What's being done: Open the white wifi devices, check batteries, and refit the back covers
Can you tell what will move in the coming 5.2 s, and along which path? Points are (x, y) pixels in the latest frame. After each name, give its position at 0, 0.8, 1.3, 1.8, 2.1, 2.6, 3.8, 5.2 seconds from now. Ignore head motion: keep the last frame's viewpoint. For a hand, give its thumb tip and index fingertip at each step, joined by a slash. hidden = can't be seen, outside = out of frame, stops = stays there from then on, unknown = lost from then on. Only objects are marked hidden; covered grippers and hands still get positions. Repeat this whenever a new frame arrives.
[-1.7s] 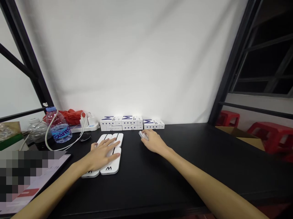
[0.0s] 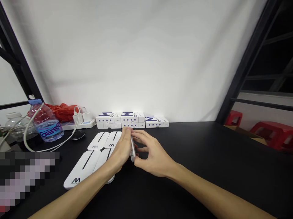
white wifi device: (133, 149) (137, 148) (138, 149) (143, 156) (143, 156) (136, 153) stops
white back cover: (135, 149) (139, 148) (140, 149) (145, 156) (147, 154) (169, 154) (178, 161) (178, 161)
black 3000mAh battery: hidden hidden hidden hidden hidden (137, 151) (139, 151) (148, 143)
left hand: (131, 127)/(136, 132) (135, 128)/(139, 131) (139, 130)/(142, 135) (149, 136)/(149, 139) (153, 141)/(150, 140) (137, 135)/(143, 135) (135, 130)/(141, 135) (138, 132)/(143, 137)
right hand: (137, 159)/(127, 135) (141, 159)/(131, 130) (144, 137)/(140, 131) (147, 135)/(147, 138) (151, 140)/(150, 138) (165, 142)/(155, 138) (136, 145)/(142, 141) (146, 133)/(141, 131)

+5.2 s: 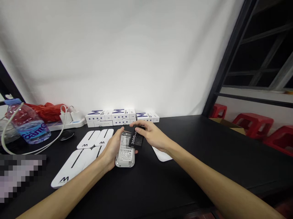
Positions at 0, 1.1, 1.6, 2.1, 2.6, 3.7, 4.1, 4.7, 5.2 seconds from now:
white wifi device: (125, 150) (127, 150) (121, 144) (125, 147) (127, 150) (118, 151) (123, 142) (123, 138) (124, 136)
white back cover: (162, 154) (162, 154) (165, 151) (138, 139) (128, 149) (118, 152) (123, 144) hidden hidden
black 3000mAh battery: (136, 137) (129, 149) (123, 143) (126, 145) hidden hidden hidden hidden hidden
left hand: (127, 129)/(132, 133) (133, 129)/(136, 132) (128, 129)/(129, 128) (124, 127)/(131, 130) (129, 130)/(133, 132) (115, 120)/(110, 137) (115, 120)/(117, 131) (122, 122)/(124, 129) (118, 123)/(124, 126)
right hand: (135, 129)/(130, 127) (126, 140)/(127, 129) (153, 144)/(151, 138) (139, 129)/(138, 123) (131, 136)/(129, 133) (114, 160)/(129, 161) (128, 151)/(127, 150) (124, 142)/(124, 141) (124, 141)/(124, 139)

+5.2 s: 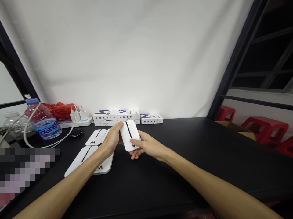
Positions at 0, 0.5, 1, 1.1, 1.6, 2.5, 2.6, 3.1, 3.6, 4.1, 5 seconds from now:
white wifi device: (130, 135) (138, 146) (163, 139) (169, 140) (181, 145) stops
white wifi device: (107, 134) (107, 134) (107, 134) (110, 134) (122, 140) (125, 149) (126, 151) (134, 155) (134, 146) (132, 151) (130, 146)
white back cover: hidden hidden hidden hidden hidden (132, 146) (131, 147) (134, 151) (135, 143) (136, 146) (164, 147)
left hand: (124, 122)/(129, 126) (135, 130)/(132, 139) (119, 138)/(114, 135) (118, 138)/(114, 136) (130, 140)/(126, 136) (137, 131)/(139, 138) (137, 132)/(137, 140) (139, 135)/(141, 143) (135, 133)/(140, 136) (139, 132)/(143, 138) (131, 130)/(139, 135)
right hand: (129, 140)/(129, 138) (129, 147)/(134, 124) (154, 137)/(152, 130) (158, 137)/(157, 131) (169, 140)/(167, 135) (132, 151)/(128, 142) (131, 152)/(129, 143) (131, 158)/(132, 149) (139, 144)/(138, 134) (140, 136)/(143, 132) (164, 135)/(158, 132)

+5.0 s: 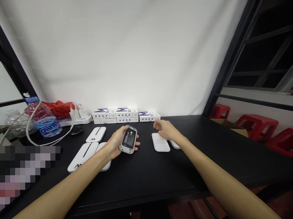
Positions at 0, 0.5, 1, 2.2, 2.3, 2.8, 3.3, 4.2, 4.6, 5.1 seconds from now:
white wifi device: (129, 139) (129, 138) (132, 141) (126, 137) (126, 137) (128, 139) (130, 139) (125, 134) (126, 137) (130, 138)
white back cover: (160, 142) (163, 144) (162, 147) (162, 147) (162, 147) (162, 147) (162, 147) (156, 141) (148, 140) (142, 130)
black 3000mAh battery: (129, 138) (130, 137) (133, 140) (146, 125) (145, 126) (137, 126) (131, 138) (126, 132) (127, 136) (130, 137)
left hand: (130, 127)/(137, 132) (129, 126)/(137, 131) (134, 126)/(139, 126) (126, 124)/(133, 129) (126, 124)/(133, 129) (129, 124)/(137, 127) (134, 124)/(139, 126) (129, 125)/(127, 124) (128, 126)/(133, 128) (130, 127)/(132, 126)
right hand: (161, 132)/(155, 129) (153, 136)/(150, 134) (133, 134)/(137, 132) (149, 124)/(151, 124) (149, 124)/(151, 123) (142, 125)/(142, 122) (136, 135)/(137, 131) (148, 140)/(147, 135) (143, 147)/(146, 138) (146, 122)/(145, 126)

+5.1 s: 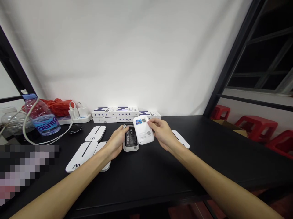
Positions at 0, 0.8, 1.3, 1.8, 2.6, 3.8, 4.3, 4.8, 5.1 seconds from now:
white wifi device: (130, 138) (134, 138) (132, 135) (128, 143) (134, 136) (132, 143) (150, 142) (161, 140) (162, 139)
white back cover: (143, 130) (134, 138) (132, 134) (128, 145) (133, 138) hidden hidden hidden hidden
white wifi device: (103, 156) (103, 156) (103, 156) (103, 156) (103, 156) (103, 156) (103, 156) (102, 157) (126, 148)
left hand: (131, 126)/(133, 126) (134, 126)/(136, 128) (130, 122)/(132, 123) (127, 121)/(120, 130) (132, 125)/(130, 126) (129, 125)/(133, 126) (135, 144)/(133, 137) (108, 173)/(121, 147) (131, 156)/(136, 135)
right hand: (147, 122)/(146, 125) (139, 130)/(141, 133) (135, 132)/(137, 138) (129, 147)/(141, 155) (135, 145)/(131, 135) (132, 150)/(131, 133) (145, 142)/(148, 134) (157, 138)/(156, 130) (140, 145)/(137, 135)

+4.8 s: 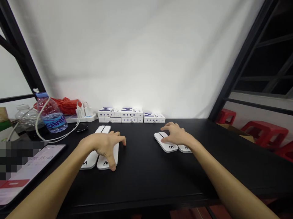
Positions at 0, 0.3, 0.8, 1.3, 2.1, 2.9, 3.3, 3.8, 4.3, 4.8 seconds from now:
white wifi device: (165, 142) (167, 141) (172, 140) stops
white wifi device: (108, 155) (131, 148) (138, 140) (137, 142) (134, 139) (143, 140) (146, 142) (142, 140) (142, 144) (148, 148)
white back cover: hidden hidden (139, 141) (139, 143) (143, 143) (160, 148) stops
black 3000mAh battery: hidden hidden hidden hidden hidden (144, 139) (147, 139) (157, 130) (150, 132) (148, 136)
left hand: (113, 171)/(126, 147) (136, 156)/(141, 136) (141, 136)/(142, 131) (141, 138)/(141, 132) (138, 139)/(139, 129) (139, 153)/(146, 129) (143, 154)/(149, 130) (139, 153)/(141, 132) (138, 158)/(143, 131) (143, 161)/(148, 133)
right hand: (161, 139)/(160, 132) (145, 145)/(142, 135) (139, 153)/(140, 138) (139, 152)/(138, 138) (148, 143)/(149, 148) (141, 143)/(142, 131) (141, 142)/(150, 132) (155, 121)/(155, 123) (150, 127)/(148, 120) (147, 132)/(142, 126)

